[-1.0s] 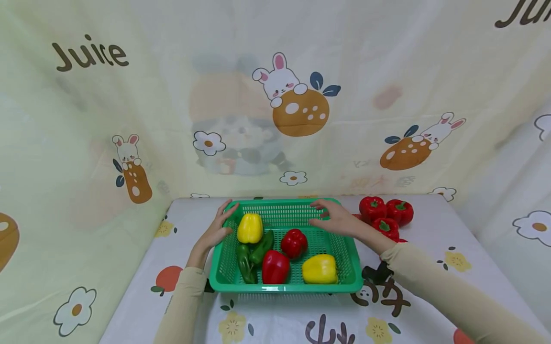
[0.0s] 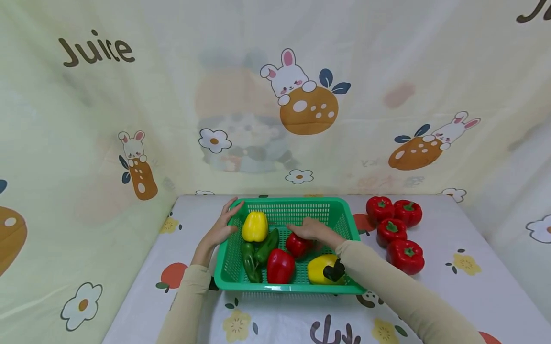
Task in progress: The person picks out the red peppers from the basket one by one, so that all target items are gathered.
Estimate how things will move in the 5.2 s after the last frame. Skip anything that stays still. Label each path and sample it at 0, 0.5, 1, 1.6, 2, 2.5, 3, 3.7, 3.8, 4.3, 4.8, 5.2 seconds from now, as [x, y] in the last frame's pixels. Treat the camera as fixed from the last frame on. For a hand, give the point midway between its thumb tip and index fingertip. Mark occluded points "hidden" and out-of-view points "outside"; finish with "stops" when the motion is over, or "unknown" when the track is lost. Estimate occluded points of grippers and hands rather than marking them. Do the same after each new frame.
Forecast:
red bell pepper: [299, 244] [302, 242] [307, 233] [313, 229] [319, 225] [330, 218] [348, 211] [379, 206] [384, 205] [397, 206] [412, 208] [419, 212]
right hand: [305, 225] [306, 228] [312, 221] [322, 217] [327, 212] [338, 210] [356, 207] [384, 203] [387, 203] [400, 204] [413, 206] [420, 210]

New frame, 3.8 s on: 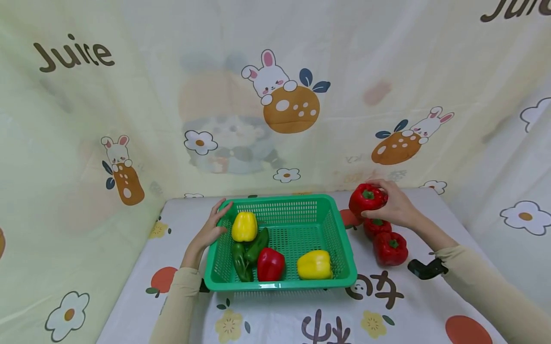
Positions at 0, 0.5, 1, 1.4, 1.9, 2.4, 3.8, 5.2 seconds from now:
red bell pepper: [368, 200] [380, 200] [395, 201] [401, 205] [407, 207] [410, 210] [409, 224] [407, 225]
right hand: [371, 197] [383, 198] [396, 199] [402, 203] [408, 205] [411, 208] [412, 221] [411, 221]

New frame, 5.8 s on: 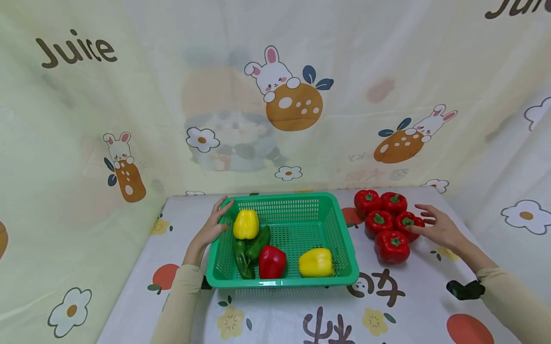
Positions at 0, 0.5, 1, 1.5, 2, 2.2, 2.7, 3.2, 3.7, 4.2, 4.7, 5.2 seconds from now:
right hand: [414, 215] [413, 209] [409, 207] [400, 207] [394, 208] [392, 208] [386, 210] [380, 210] [374, 211] [366, 211] [359, 211] [351, 213]

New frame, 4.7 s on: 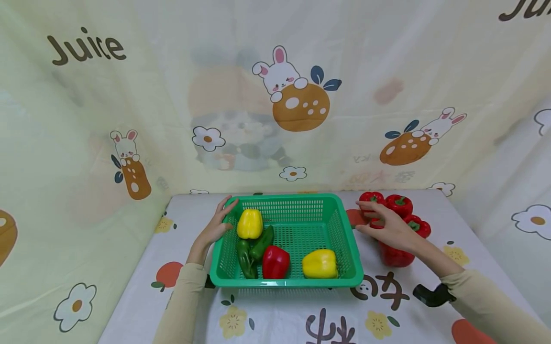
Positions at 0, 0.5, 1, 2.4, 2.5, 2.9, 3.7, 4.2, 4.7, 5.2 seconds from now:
right hand: [364, 213] [357, 214] [344, 217] unknown

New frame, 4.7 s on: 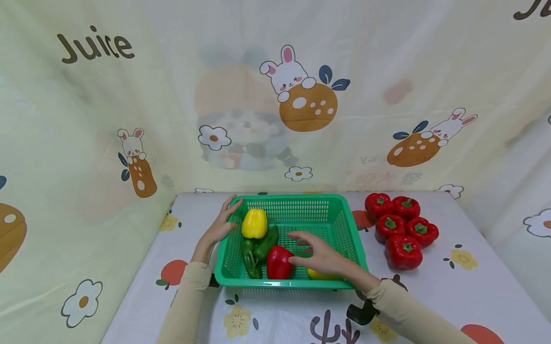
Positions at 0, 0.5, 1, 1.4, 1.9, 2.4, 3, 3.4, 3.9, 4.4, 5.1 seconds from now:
red bell pepper: [281, 263] [281, 263] [280, 262] [282, 262] [283, 263] [283, 262] [281, 262] [284, 253] [290, 250] [295, 247] [310, 242]
right hand: [296, 244] [290, 248] [288, 253] [289, 255] [288, 251] [289, 251] [286, 250] [290, 241] [294, 241] [300, 240] [315, 236]

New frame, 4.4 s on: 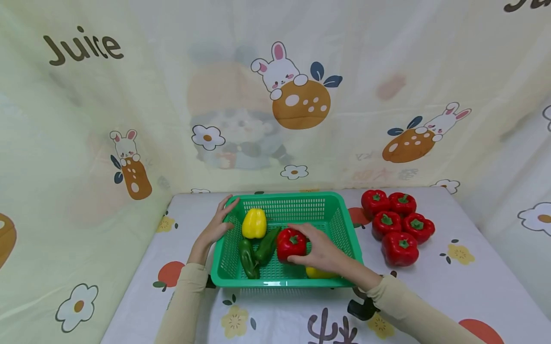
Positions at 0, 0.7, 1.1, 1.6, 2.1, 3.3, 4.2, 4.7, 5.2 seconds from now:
red bell pepper: [291, 246] [306, 240] [310, 238] [318, 233] [325, 231] [371, 217] [415, 224] [428, 225] [442, 232]
right hand: [296, 239] [311, 235] [316, 233] [324, 228] [331, 226] [380, 212] [420, 218] [432, 219] [446, 224]

